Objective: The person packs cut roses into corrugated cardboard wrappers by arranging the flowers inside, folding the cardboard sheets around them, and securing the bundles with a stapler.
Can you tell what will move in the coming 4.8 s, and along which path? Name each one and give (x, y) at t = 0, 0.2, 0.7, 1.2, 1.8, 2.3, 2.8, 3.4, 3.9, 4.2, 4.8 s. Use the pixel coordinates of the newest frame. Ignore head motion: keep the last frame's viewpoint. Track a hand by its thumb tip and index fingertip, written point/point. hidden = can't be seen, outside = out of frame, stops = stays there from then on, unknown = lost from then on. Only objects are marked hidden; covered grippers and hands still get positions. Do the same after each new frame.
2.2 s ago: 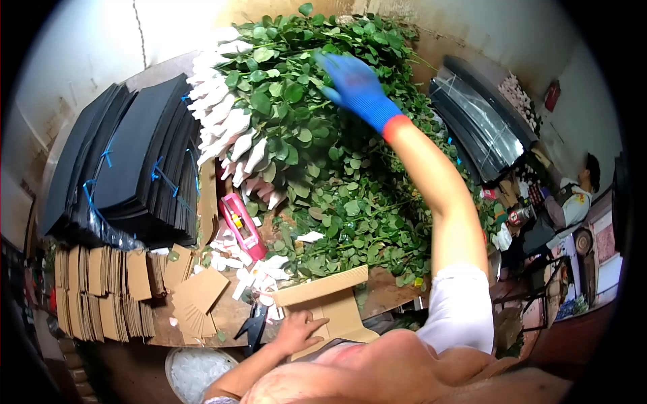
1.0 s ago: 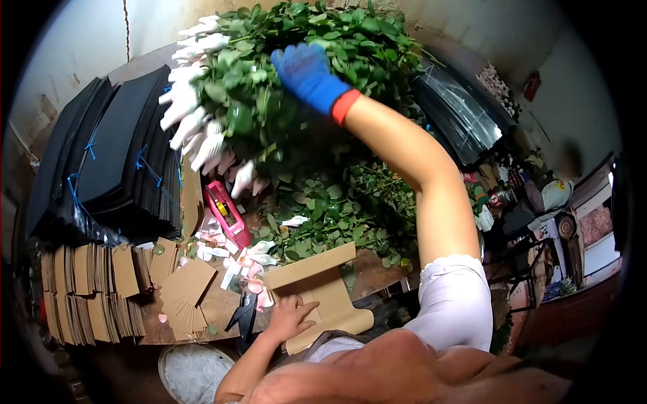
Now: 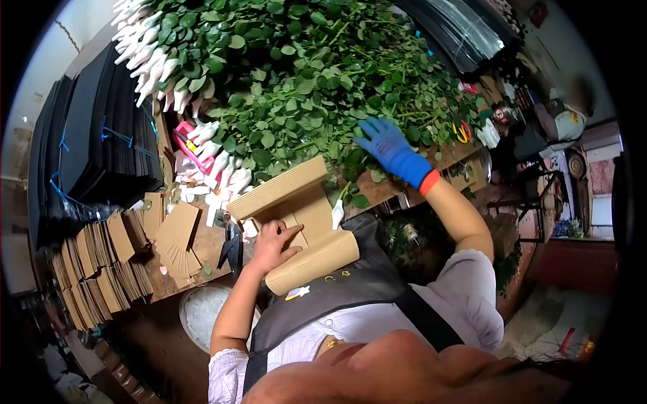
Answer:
bunch of net-capped roses: (308, 131) (308, 131) (308, 131) (308, 131) (305, 119) (301, 104) (318, 126) (313, 109) (310, 119) hidden hidden
long-stemmed rose: (366, 162) (370, 161) (353, 190) (348, 218) (354, 221) (353, 223) (352, 221) (351, 221) (353, 221) stops
long-stemmed rose: hidden hidden hidden hidden hidden hidden hidden (317, 96) (328, 174) (287, 124) (311, 187)
left hand: (298, 251)/(300, 228) (298, 250)/(300, 227) (297, 250)/(290, 223) (294, 254)/(293, 243) (295, 254)/(290, 243) (295, 255)/(291, 243) (295, 255)/(290, 244) (295, 255)/(291, 244) (293, 251)/(287, 232) (293, 251)/(290, 240) (295, 254)/(287, 229)
right hand: (370, 146)/(361, 138) (368, 159)/(361, 151) (368, 188)/(348, 181) (349, 223)/(345, 219) (305, 108)/(310, 101) (318, 95)/(301, 86) (335, 110)/(324, 94) (339, 97)/(329, 89) (374, 167)/(370, 158) (332, 133)/(333, 122) (364, 158)/(356, 150)

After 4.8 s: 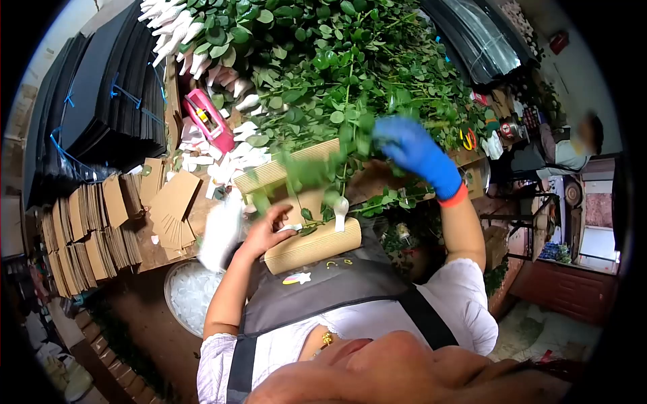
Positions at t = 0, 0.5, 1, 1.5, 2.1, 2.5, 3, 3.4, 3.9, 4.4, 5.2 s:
long-stemmed rose: (323, 167) (352, 199) (350, 199) (353, 199) hidden hidden hidden hidden hidden hidden hidden
long-stemmed rose: hidden hidden (381, 102) (378, 114) (352, 180) (350, 188) (351, 194) hidden hidden hidden hidden
long-stemmed rose: hidden hidden hidden hidden hidden (363, 105) (349, 117) (345, 175) (344, 182) hidden hidden
long-stemmed rose: hidden hidden hidden hidden hidden hidden hidden hidden (348, 89) (354, 96) (330, 172)
white mesh bud sleeve: hidden hidden hidden hidden hidden hidden hidden hidden (256, 57) (266, 41) (271, 190)
left hand: (294, 234)/(289, 209) (293, 231)/(291, 215) (289, 227)/(293, 219) (287, 222)/(291, 215) (288, 223)/(271, 193) (287, 221)/(277, 195) (286, 212)/(281, 206) (285, 210)/(278, 198) (285, 213)/(274, 196) (286, 210)/(274, 194) (284, 207)/(273, 195)
right hand: (379, 145)/(373, 136) (377, 147)/(366, 136) (413, 101)/(407, 97) (435, 102)/(425, 88) (378, 179)/(370, 173) (375, 101)/(373, 89) (403, 126)/(399, 111) (372, 169)/(367, 162) (356, 94)/(350, 79) (403, 119)/(391, 102) (298, 193)/(295, 178)

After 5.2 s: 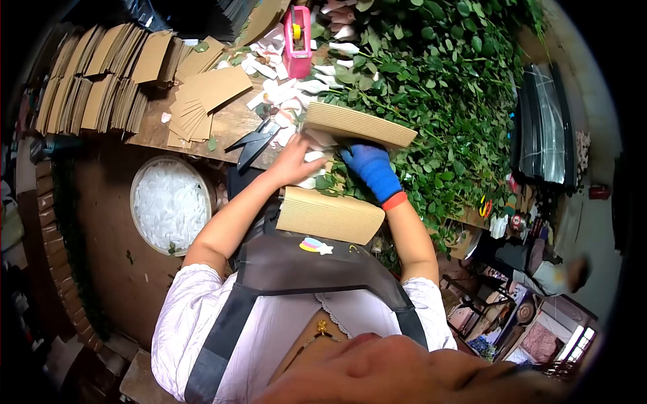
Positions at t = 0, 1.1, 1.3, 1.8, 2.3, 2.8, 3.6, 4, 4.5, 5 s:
white mesh bud sleeve: (318, 137) (263, 130) hidden hidden hidden hidden hidden hidden hidden hidden
white mesh bud sleeve: hidden (308, 170) (308, 170) (304, 170) (282, 175) (271, 175) hidden hidden hidden hidden
left hand: (321, 160)/(315, 143) (272, 130)/(269, 136) (309, 157)/(297, 155) (303, 172)/(294, 175) (296, 184)/(286, 177) (282, 170)/(283, 175) (305, 188)/(302, 145) (312, 180)/(308, 146) (312, 178)/(308, 149) (314, 167)/(304, 147)
right hand: (339, 156)/(343, 141) (336, 161)/(341, 144) (334, 164)/(343, 140) (331, 177)/(341, 140) (325, 183)/(331, 175) (328, 188)/(333, 186) (326, 183)/(335, 177) (320, 178)/(325, 175) (323, 165)/(329, 164) (327, 158)/(333, 152)

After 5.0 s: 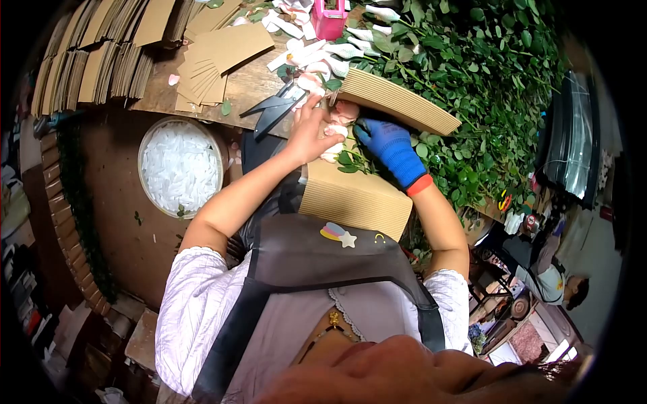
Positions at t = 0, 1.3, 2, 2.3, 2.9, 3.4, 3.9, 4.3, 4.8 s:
corrugated cardboard sheet: outside outside outside outside (434, 98) (442, 100) (427, 129) (393, 100) (393, 86)
left hand: (340, 139)/(331, 116) (305, 50)/(292, 45) outside outside (327, 128)/(299, 100) (324, 134)/(302, 134) (346, 153)/(365, 124) (345, 161)/(349, 134) (350, 149)/(367, 126)
right hand: (355, 131)/(361, 125) (392, 144)/(389, 119) (369, 151)/(366, 126) (403, 159)/(403, 133) (418, 151)/(413, 137) (366, 169)/(361, 155) (370, 168)/(363, 143) (351, 113)/(352, 74) (246, 63)/(243, 51)

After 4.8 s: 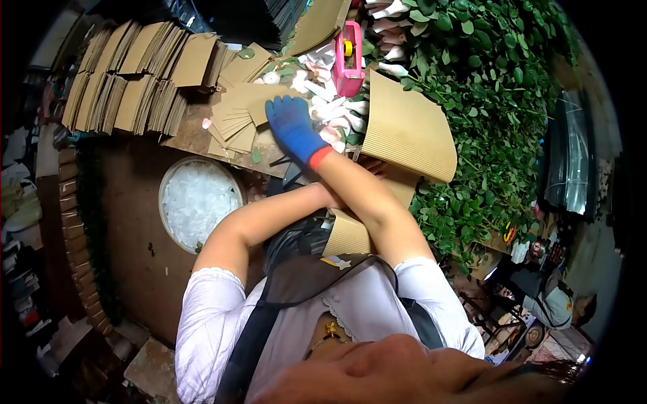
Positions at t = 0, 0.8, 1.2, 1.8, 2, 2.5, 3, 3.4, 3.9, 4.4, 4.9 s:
corrugated cardboard sheet: (404, 141) (397, 150) (401, 152) (397, 165) (398, 163) (398, 166) (400, 161) (398, 160) stops
small cardboard card: (271, 103) (361, 191) (372, 195) (366, 190) (368, 190) (369, 191) (372, 186) (374, 181) (370, 186) (378, 174) (378, 174)
long-stemmed rose: hidden hidden hidden hidden (467, 147) (486, 145) (431, 192) (406, 223) (408, 221) (412, 220) hidden
long-stemmed rose: hidden hidden hidden hidden hidden hidden hidden hidden (504, 177) (421, 214) (418, 213)
left hand: (367, 196)/(382, 176) (340, 187)/(349, 169) (359, 197)/(360, 191) (354, 199)/(360, 191) (357, 199)/(361, 192) (357, 202)/(362, 193) (357, 210)/(365, 177) (355, 213)/(361, 199) (354, 212)/(362, 199) (355, 215)/(365, 192) (354, 214)/(359, 192)
right hand: (276, 116)/(273, 105) (374, 187)/(380, 199) (395, 205)/(393, 195) (441, 145)/(442, 134) (470, 156)/(474, 150) (504, 187)/(509, 175) (477, 220)/(483, 208) (467, 203)/(467, 196) (516, 192)/(516, 179) (441, 203)/(438, 202) (456, 150)/(457, 138)

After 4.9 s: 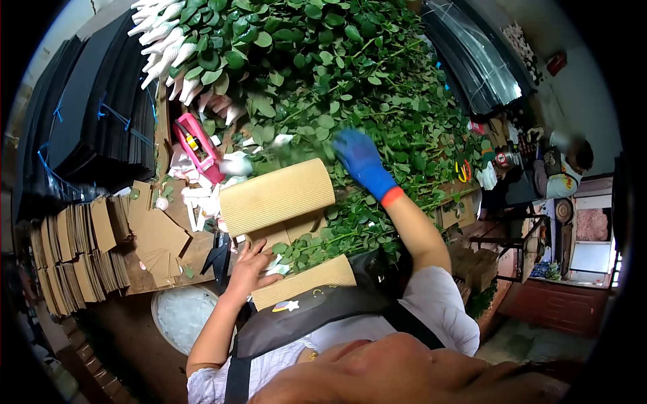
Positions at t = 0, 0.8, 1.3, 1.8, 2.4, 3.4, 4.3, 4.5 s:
long-stemmed rose: (323, 149) (393, 124) (329, 224) (336, 227) (332, 230) hidden hidden hidden
long-stemmed rose: hidden hidden hidden hidden (319, 104) (322, 217) stops
white mesh bud sleeve: hidden hidden hidden hidden (237, 143) (265, 230) (257, 232) (217, 247)
left hand: (280, 278)/(273, 258) (275, 270)/(277, 261) (271, 267)/(269, 251) (274, 265)/(270, 245) (269, 257)/(268, 244) (272, 253)/(260, 237) (249, 236)/(250, 242) (214, 246)/(218, 251)
right hand: (341, 153)/(333, 143) (412, 118)/(407, 112) (381, 207)/(362, 196) (367, 217)/(366, 210) (335, 97)/(322, 94) (348, 224)/(340, 207) (287, 229)/(297, 219) (287, 230)/(299, 221)

